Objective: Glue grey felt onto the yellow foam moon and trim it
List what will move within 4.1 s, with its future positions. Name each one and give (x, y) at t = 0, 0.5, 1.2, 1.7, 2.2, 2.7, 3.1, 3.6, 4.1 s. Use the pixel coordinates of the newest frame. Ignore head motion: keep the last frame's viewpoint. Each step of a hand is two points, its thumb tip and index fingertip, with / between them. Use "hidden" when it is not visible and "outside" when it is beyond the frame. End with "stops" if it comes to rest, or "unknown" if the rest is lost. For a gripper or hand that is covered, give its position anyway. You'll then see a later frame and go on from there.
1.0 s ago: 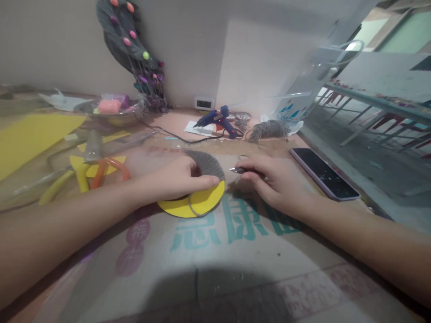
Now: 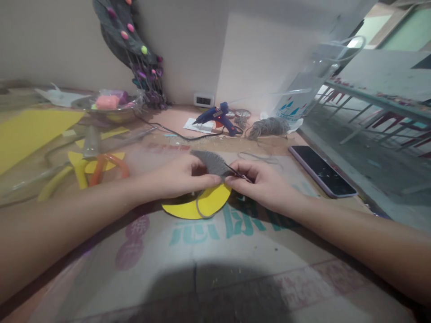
left hand: (218, 182)/(213, 186) (215, 179)/(207, 187) (215, 180)/(212, 185) (216, 179)/(215, 184) (215, 180)/(209, 186) (217, 181)/(216, 184) (214, 182)/(210, 187) (217, 180)/(223, 180) (218, 181)/(217, 185)
right hand: (223, 181)/(225, 185) (223, 180)/(230, 184) (241, 175)/(233, 166) (238, 180)/(230, 172) (237, 181)/(231, 173) (238, 180)/(231, 174) (239, 179)/(231, 176) (236, 182)/(228, 173) (235, 181)/(230, 176)

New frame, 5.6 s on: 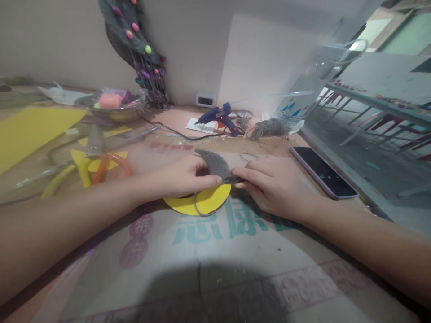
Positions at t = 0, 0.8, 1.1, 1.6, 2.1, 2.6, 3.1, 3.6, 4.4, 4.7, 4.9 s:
yellow crescent moon partly covered in grey: (215, 188) (215, 189) (215, 190) (215, 190) (215, 189) (218, 187) (221, 185) (221, 183) stops
small black thread snips: (236, 179) (236, 180) (236, 181) (236, 181) (236, 180) (252, 168) (248, 167) (248, 166) (254, 157) (250, 165) (250, 161)
left hand: (222, 181)/(227, 180) (221, 183)/(221, 186) (221, 182)/(218, 186) (222, 182)/(219, 186) (220, 182)/(217, 187) (225, 179)/(217, 187) (226, 172)/(206, 184) (227, 172)/(208, 184) (224, 168)/(205, 182) stops
right hand: (239, 181)/(232, 174) (238, 183)/(230, 174) (238, 183)/(232, 175) (238, 184)/(232, 176) (238, 183)/(232, 177) (234, 174)/(242, 174) (235, 171)/(235, 181) (230, 172)/(236, 180) (243, 163)/(242, 171) (232, 171)/(237, 178) (237, 167)/(238, 172)

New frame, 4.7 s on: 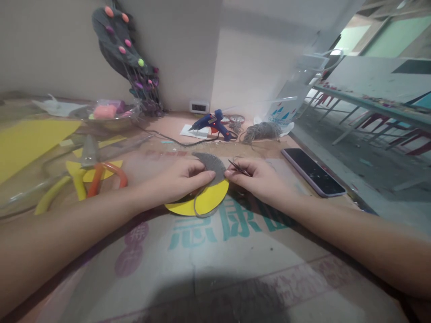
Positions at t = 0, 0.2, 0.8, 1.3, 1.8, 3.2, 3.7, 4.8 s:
yellow crescent moon partly covered in grey: (214, 186) (214, 184) (214, 181) (216, 179) (214, 185) (208, 168) (203, 168) (197, 165)
small black thread snips: (240, 169) (241, 164) (255, 163) (242, 167) (251, 149) hidden hidden (232, 125)
blue hot glue gun: (210, 121) (210, 121) (210, 121) (210, 121) (210, 121) (213, 122) (231, 113) (239, 166)
left hand: (217, 174)/(198, 188) (216, 173)/(200, 187) (213, 168)/(198, 182) (219, 176)/(204, 185) (215, 174)/(208, 185) (207, 156)/(205, 160) (200, 154)/(202, 157) (192, 142)/(190, 153)
right hand: (224, 175)/(230, 182) (228, 171)/(229, 176) (235, 160)/(237, 171) (223, 170)/(235, 182) (236, 150)/(239, 162) (211, 134)/(216, 129) (223, 124)/(224, 133) (228, 175)/(231, 177)

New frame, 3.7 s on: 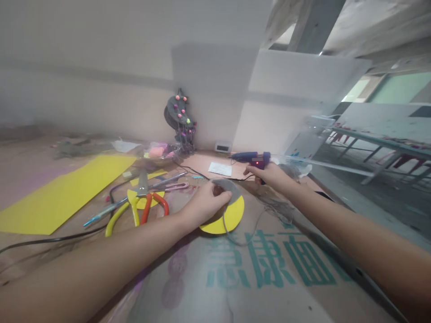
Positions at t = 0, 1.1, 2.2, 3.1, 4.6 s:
blue hot glue gun: (254, 159) (267, 209) (266, 213) (268, 211) (272, 205)
left hand: (231, 194)/(232, 196) (226, 183)/(223, 192) stops
right hand: (248, 167)/(247, 173) (257, 216)/(258, 217) (256, 221)/(262, 220) (257, 218)/(263, 216) (261, 212)/(261, 211)

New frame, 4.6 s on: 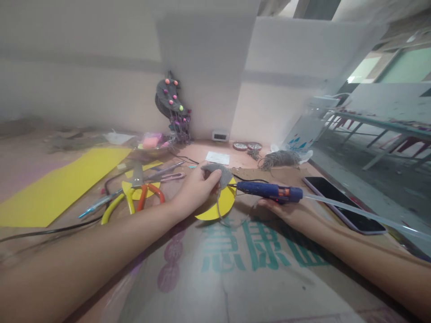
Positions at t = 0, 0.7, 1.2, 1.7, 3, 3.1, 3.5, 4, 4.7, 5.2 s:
yellow crescent moon partly covered in grey: (226, 192) (225, 192) (229, 191) (230, 196) (237, 176) (241, 173) (238, 177) (239, 176) (239, 178) (236, 187)
blue hot glue gun: (268, 191) (269, 187) (270, 185) (267, 147) (232, 150) stops
left hand: (222, 172)/(219, 180) (223, 172)/(220, 179) (224, 173)/(221, 178) (228, 178)/(224, 181) (226, 169)/(227, 175) (234, 180)/(230, 177) (232, 184)/(231, 184) (217, 167)/(220, 175) (208, 169)/(212, 175) (228, 175)/(229, 179)

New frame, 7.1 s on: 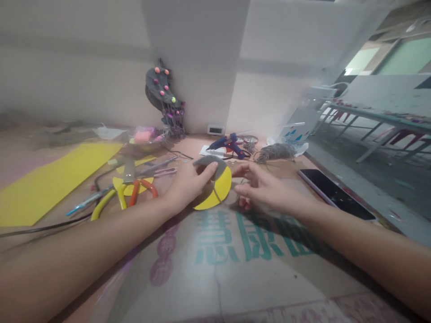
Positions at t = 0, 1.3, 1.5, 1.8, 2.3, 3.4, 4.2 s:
yellow crescent moon partly covered in grey: (222, 183) (216, 177) (217, 176) (220, 182) (222, 186) (226, 199) (227, 189)
grey yarn strand: (226, 202) (228, 194) (228, 194) (228, 191) (235, 183) (237, 183) (238, 174)
left hand: (217, 165)/(215, 172) (211, 158)/(208, 174) (212, 158)/(209, 173) (218, 166)/(217, 176) (219, 168)/(215, 183) (229, 183)/(218, 198) (224, 169)/(216, 186)
right hand: (235, 184)/(235, 173) (318, 145)/(317, 155) (234, 182)/(234, 172) (234, 192)/(230, 195) (240, 181)/(241, 185) (242, 180)/(241, 183) (237, 183)/(238, 193)

